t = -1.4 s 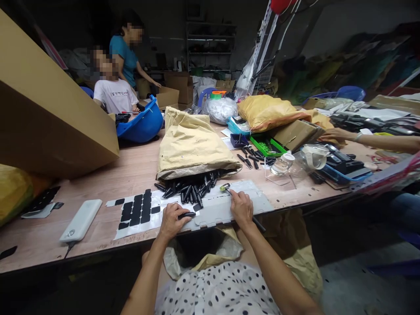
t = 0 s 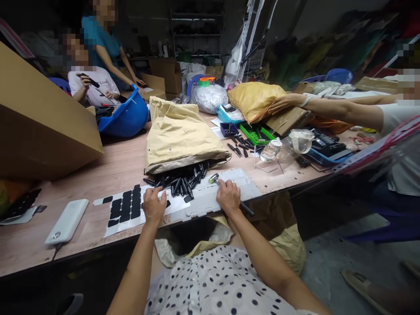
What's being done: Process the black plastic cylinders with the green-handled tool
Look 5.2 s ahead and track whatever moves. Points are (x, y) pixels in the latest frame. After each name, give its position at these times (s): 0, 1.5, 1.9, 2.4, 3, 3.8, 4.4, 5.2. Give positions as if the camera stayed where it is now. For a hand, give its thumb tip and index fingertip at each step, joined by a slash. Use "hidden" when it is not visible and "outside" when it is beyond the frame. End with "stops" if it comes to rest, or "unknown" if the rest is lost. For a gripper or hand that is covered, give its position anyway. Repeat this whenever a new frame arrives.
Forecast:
small mallet with green tip: (216, 181) (203, 190) (183, 204) (187, 204) (214, 185) (212, 182) stops
black plastic cylinder: (159, 185) (177, 206) (177, 207) (178, 207) (179, 208) (191, 239) hidden hidden
left hand: (163, 192)/(164, 189) (180, 206)/(179, 204) (182, 207)/(181, 206) (182, 207)/(181, 206) (181, 210)/(181, 207) (191, 240)/(193, 240) (186, 241)/(189, 238) (159, 192)/(158, 192)
right hand: (221, 187)/(219, 181) (208, 196)/(201, 189) (192, 211)/(181, 202) (196, 210)/(186, 202) (222, 189)/(215, 185) (218, 187)/(213, 182) stops

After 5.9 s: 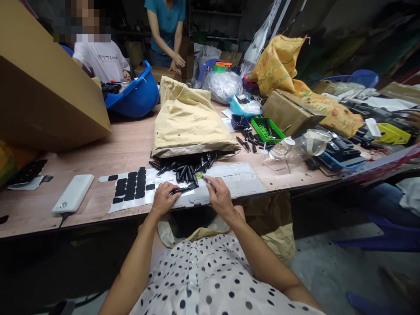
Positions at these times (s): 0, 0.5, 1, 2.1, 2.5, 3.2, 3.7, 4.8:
small mallet with green tip: (202, 178) (182, 191) (194, 186) (218, 174) (217, 173) (217, 174) (193, 187) (210, 177)
black plastic cylinder: (179, 191) (175, 192) (180, 191) (194, 217) hidden hidden hidden hidden
left hand: (178, 192)/(180, 189) (180, 193)/(180, 192) (181, 193)/(181, 191) (189, 217)/(191, 215) (189, 203)/(188, 201) (180, 189)/(180, 186) (182, 193)/(183, 191) (184, 196)/(184, 191)
right hand: (209, 185)/(202, 176) (191, 196)/(181, 189) (200, 192)/(192, 184) (222, 179)/(220, 173) (222, 179)/(219, 173) (221, 178)/(219, 173) (201, 192)/(194, 184) (217, 183)/(210, 175)

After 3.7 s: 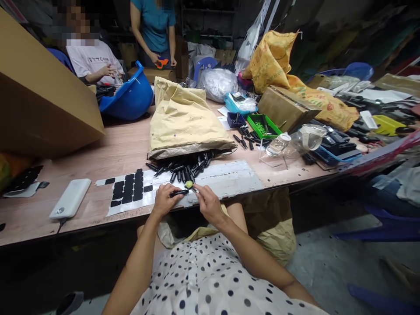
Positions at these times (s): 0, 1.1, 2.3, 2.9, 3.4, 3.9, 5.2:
small mallet with green tip: (192, 187) (208, 176) (217, 171) (216, 170) (216, 170) (217, 171) (184, 189)
black plastic cylinder: hidden hidden hidden (184, 177) (187, 175) (179, 193) (178, 193)
left hand: (181, 193)/(182, 191) (182, 196)/(183, 191) (186, 225)/(188, 223) (187, 178)/(186, 177) (186, 177)/(187, 174) (180, 195)/(182, 191) (180, 195)/(178, 184)
right hand: (200, 192)/(192, 184) (215, 182)/(208, 174) (221, 176)/(218, 170) (220, 175)/(218, 170) (220, 176)/(217, 170) (221, 175)/(218, 170) (191, 195)/(183, 189)

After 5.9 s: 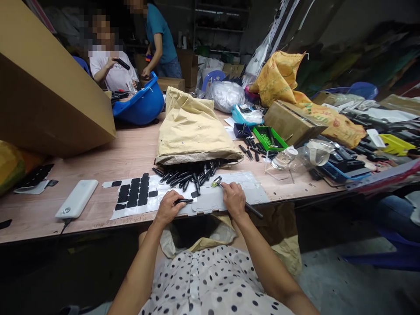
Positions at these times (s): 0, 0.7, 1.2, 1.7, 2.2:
black plastic cylinder: (184, 201) (199, 234) hidden hidden hidden
black plastic cylinder: hidden hidden (193, 192) (188, 195) (187, 198)
left hand: (184, 202)/(185, 200) (195, 232)/(196, 237) (199, 190)/(195, 193) (187, 197)/(186, 195) (186, 200)/(188, 197)

